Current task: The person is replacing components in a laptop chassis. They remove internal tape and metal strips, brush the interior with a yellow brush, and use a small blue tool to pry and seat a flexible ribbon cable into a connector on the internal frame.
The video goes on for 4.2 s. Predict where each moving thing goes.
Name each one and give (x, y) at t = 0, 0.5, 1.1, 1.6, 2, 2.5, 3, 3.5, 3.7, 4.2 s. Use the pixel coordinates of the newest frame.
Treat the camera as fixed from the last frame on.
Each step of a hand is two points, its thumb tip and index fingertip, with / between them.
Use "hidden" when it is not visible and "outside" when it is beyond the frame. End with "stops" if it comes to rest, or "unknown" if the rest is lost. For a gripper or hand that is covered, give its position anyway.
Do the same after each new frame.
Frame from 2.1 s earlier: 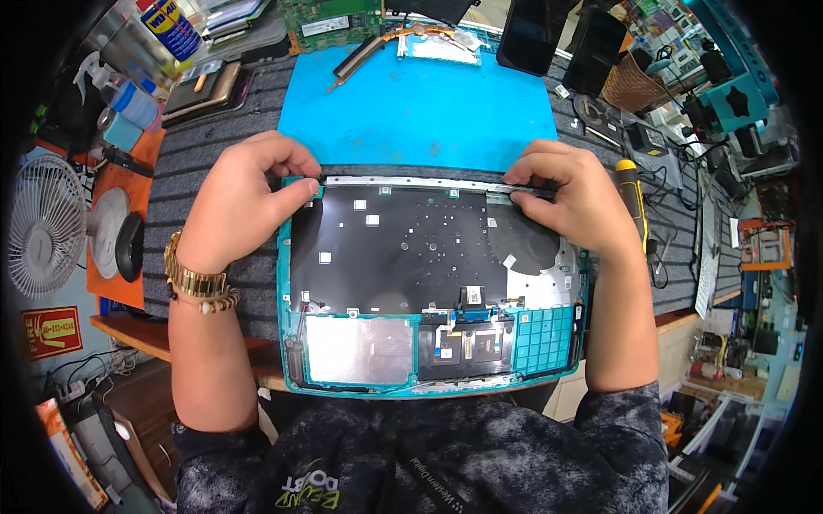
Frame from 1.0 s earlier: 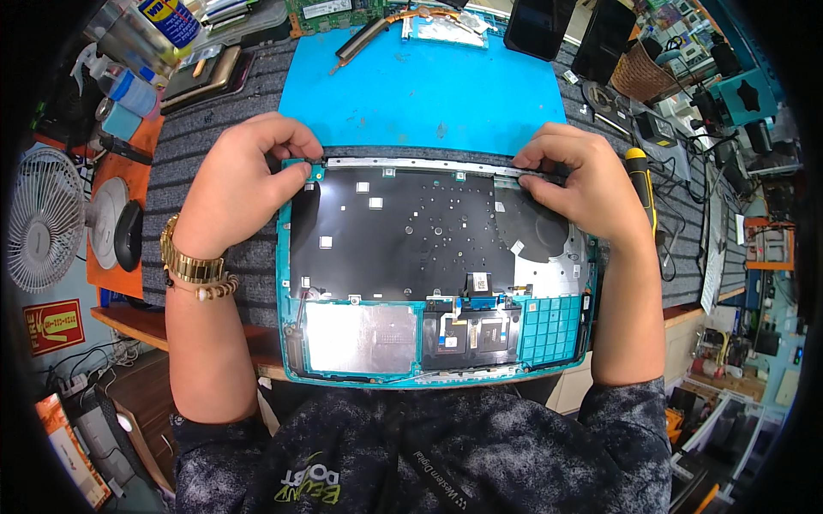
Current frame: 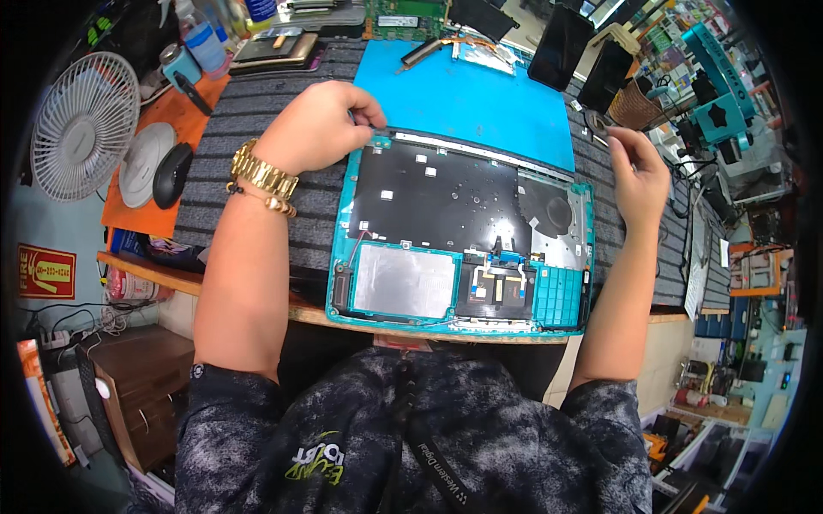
metal tweezers: hidden hidden hidden hidden hidden (641, 226) (657, 227) (581, 164) (553, 169) (547, 177)
left hand: (365, 131)/(374, 122) (365, 117)/(373, 119) (363, 127)/(368, 123) (377, 119)/(370, 117) (386, 122)/(381, 122) stops
right hand: (610, 140)/(610, 133) (634, 219)/(634, 209) (659, 246)/(665, 236) (632, 203)/(637, 204) (671, 206)/(672, 203) (625, 220)/(638, 228) (648, 219)/(654, 234) (583, 161)/(571, 156) (558, 181)/(552, 172) (538, 181)/(545, 177)

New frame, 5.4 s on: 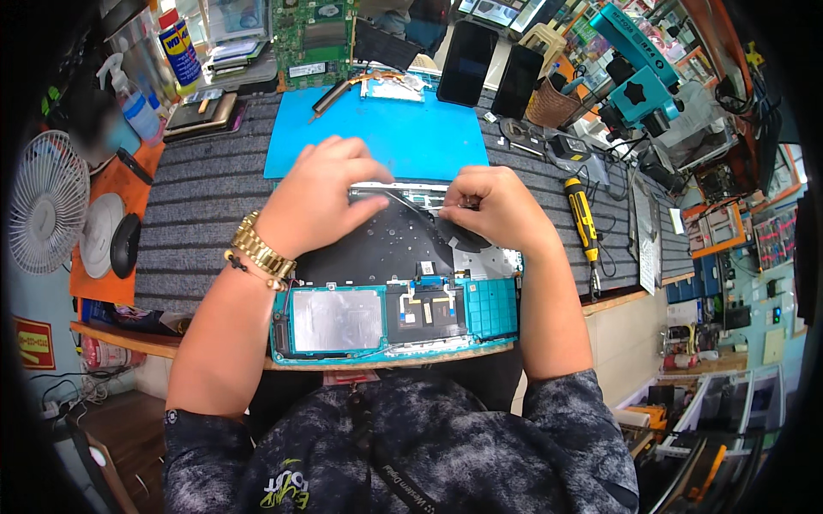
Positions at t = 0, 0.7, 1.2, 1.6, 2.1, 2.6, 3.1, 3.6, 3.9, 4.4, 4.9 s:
black insulating sheet: (383, 244) (384, 253) (372, 244) (371, 248) (372, 255) (370, 256) (367, 255) (369, 245) (368, 245) (360, 251) (373, 246)
metal tweezers: (450, 207) (438, 206) (436, 211) (437, 211) (440, 222) (445, 231) (448, 231) (452, 216) (451, 215) (355, 205) (334, 208)
left hand: (377, 203)/(380, 184) (406, 217)/(402, 210) (333, 196)/(354, 191) (357, 216)/(349, 207) (352, 235)/(348, 229) (310, 230)/(310, 215) (296, 231)/(294, 220) (304, 228)/(299, 220) (307, 229)/(294, 226) (313, 231)/(306, 221) (293, 221)/(272, 208)
right hand: (443, 214)/(453, 206) (423, 224)/(427, 207) (428, 226)/(423, 210) (430, 224)/(423, 210) (433, 235)/(432, 228) (435, 243)/(432, 236) (440, 243)/(438, 237) (442, 227)/(451, 221) (440, 227)/(451, 222) (358, 235)/(339, 199) (334, 233)/(329, 212)

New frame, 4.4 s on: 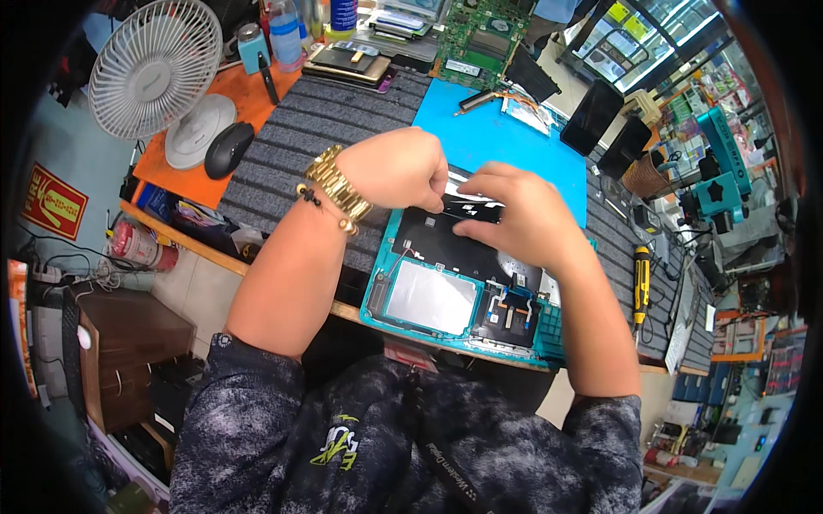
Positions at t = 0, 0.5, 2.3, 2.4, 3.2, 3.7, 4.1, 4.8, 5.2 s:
teal laptop chassis: (473, 266) (485, 264) (488, 278) (489, 282) stops
black insulating sheet: (458, 244) (465, 245) (463, 263) (464, 267) (471, 268) (473, 251) (479, 246) (479, 249) (485, 253)
metal tweezers: (478, 203) (453, 199) (471, 256) (479, 255) (509, 286) (504, 297) (480, 308) (502, 320) (522, 318)
left hand: (432, 211)/(428, 200) (411, 196)/(392, 176) (425, 212)/(402, 205) (426, 213)/(401, 206) (426, 224)/(394, 200) (440, 217)/(425, 207) (441, 216)/(422, 203) (441, 214)/(419, 202) (435, 215)/(416, 202)
right hand: (471, 230)/(467, 193) (446, 220)/(446, 200) (478, 262)/(461, 248) (483, 263)/(467, 248) (507, 288)/(493, 254) (516, 295)/(489, 263) (487, 299)/(455, 271) (520, 310)/(482, 287) (536, 314)/(511, 289)

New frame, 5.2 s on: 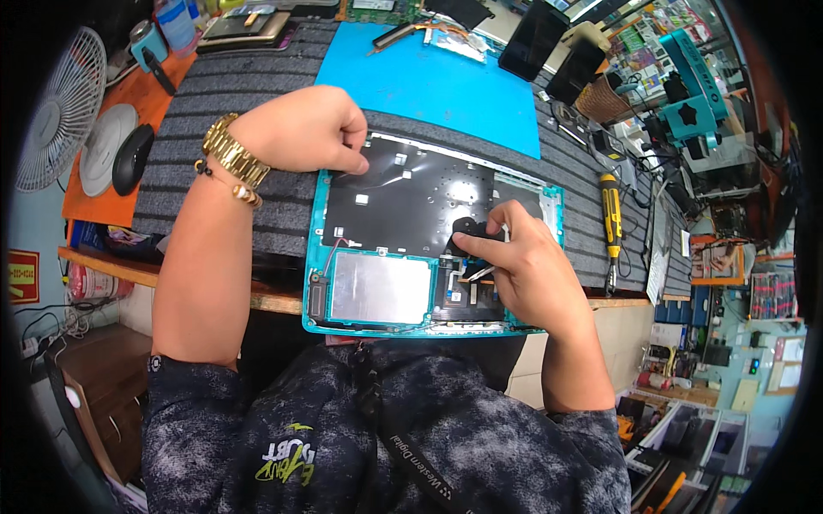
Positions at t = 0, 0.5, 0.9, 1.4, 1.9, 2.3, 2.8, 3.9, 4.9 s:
teal laptop chassis: (440, 239) (429, 228) (451, 216) stops
black insulating sheet: (424, 203) (438, 199) (441, 176) stops
metal tweezers: (480, 272) (473, 247) (560, 213) (563, 216) (586, 221) (588, 219) (585, 216) (597, 237) (597, 237)
orange wooden drawer: (285, 303) (285, 303) (285, 303) (285, 303) (285, 303) (285, 303) (285, 303) (297, 296) (288, 401)
left hand: (359, 170)/(335, 160) (314, 143)/(296, 136) (329, 228)/(346, 170) (355, 221)/(345, 157) (406, 220)/(374, 152) (398, 259)/(379, 185) (370, 317)/(370, 260) (331, 297)/(281, 285) (363, 328)/(360, 299)
right hand: (496, 264)/(462, 240) (485, 244)/(470, 216) (547, 224)/(554, 206) (553, 223)/(559, 206) (579, 225)/(588, 209) (583, 228)/(590, 212) (581, 230)/(584, 224) (542, 272)/(565, 249) (394, 408)/(413, 372)

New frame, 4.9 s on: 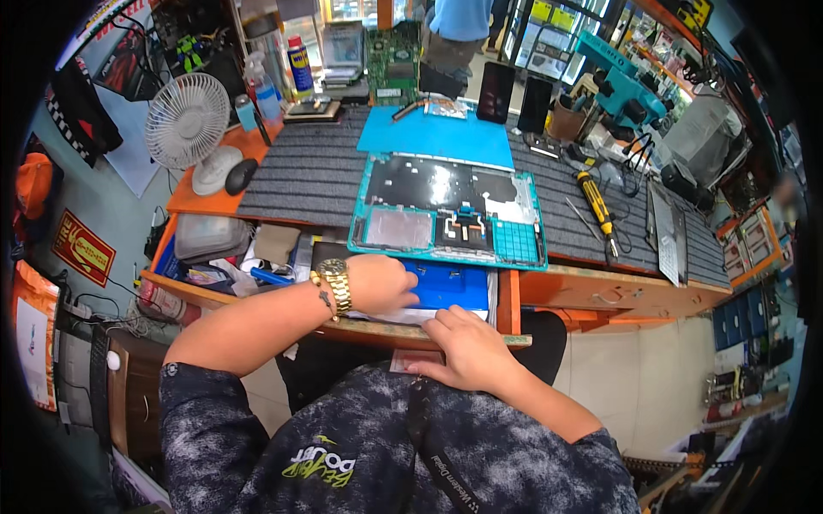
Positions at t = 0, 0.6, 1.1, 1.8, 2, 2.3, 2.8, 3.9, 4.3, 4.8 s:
orange wooden drawer: (328, 321) (328, 321) (328, 321) (328, 321) (328, 321) (328, 321) (328, 321) (328, 321) (337, 324) (342, 309)
blue plastic toolbox lid: (447, 285) (441, 283) (441, 259) (442, 258) (443, 258) (442, 259) (444, 259) (441, 260) (468, 250) (468, 250)
yellow-handled brush: hidden hidden hidden hidden hidden hidden (430, 291) (446, 294) (575, 222) (597, 210)
left hand: (395, 313)/(394, 291) (393, 297)/(393, 281) (405, 267)/(386, 255) (406, 269)/(381, 256) (406, 269)/(381, 255) (405, 273)/(382, 256) (405, 273)/(382, 257) (403, 274)/(378, 258) (360, 299)/(340, 299) (319, 279)/(312, 285)
right hand: (414, 367)/(431, 336) (451, 353)/(451, 317) (460, 304)/(456, 280) (447, 296)/(445, 267) (435, 291)/(434, 264) (430, 291)/(429, 264) (421, 305)/(415, 291) (472, 308)/(463, 299) (574, 242)/(557, 232) (571, 212)/(571, 214)

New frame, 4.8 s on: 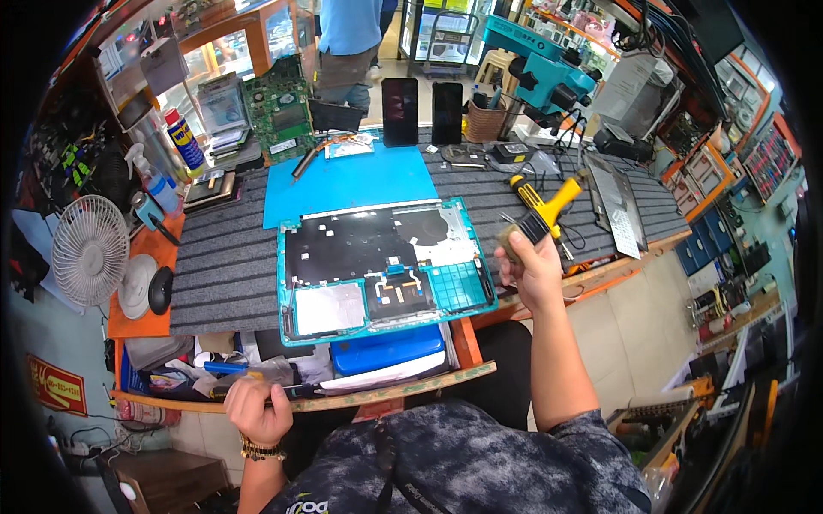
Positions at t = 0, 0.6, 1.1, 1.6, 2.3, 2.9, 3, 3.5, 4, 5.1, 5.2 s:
teal laptop chassis: (382, 266) (379, 266) (376, 246) (374, 217) (530, 245) (584, 284) (585, 282) (586, 283) (577, 268) (570, 258) (568, 257)
black insulating sheet: (364, 243) (364, 243) (354, 218) (358, 187) (546, 212) (605, 261) (606, 260) (605, 260) (597, 244) (585, 231) (583, 231)
orange wooden drawer: (306, 403) (446, 369) stops
yellow-handled brush: (540, 220) (522, 232) (511, 232) (504, 230) (670, 333) (651, 326) (643, 323) (642, 314) (637, 320) (634, 330) (635, 333)
left hand: (273, 382)/(269, 390) (292, 332)/(273, 324) (306, 318)/(295, 281) (382, 263)/(387, 244) (528, 289)/(539, 273) (581, 335)/(587, 326) (581, 338)/(587, 330) (581, 338)/(584, 334) (573, 327)/(580, 320) (564, 312)/(573, 302) (562, 310)/(571, 298)
right hand: (512, 231)/(512, 231) (524, 234)/(498, 238) (512, 234)/(488, 239) (506, 229)/(489, 232) (667, 322)/(670, 316) (647, 318)/(647, 317) (644, 319)/(641, 318) (640, 310)/(641, 304) (643, 316)/(641, 312) (630, 324)/(628, 324) (636, 325)/(633, 325)

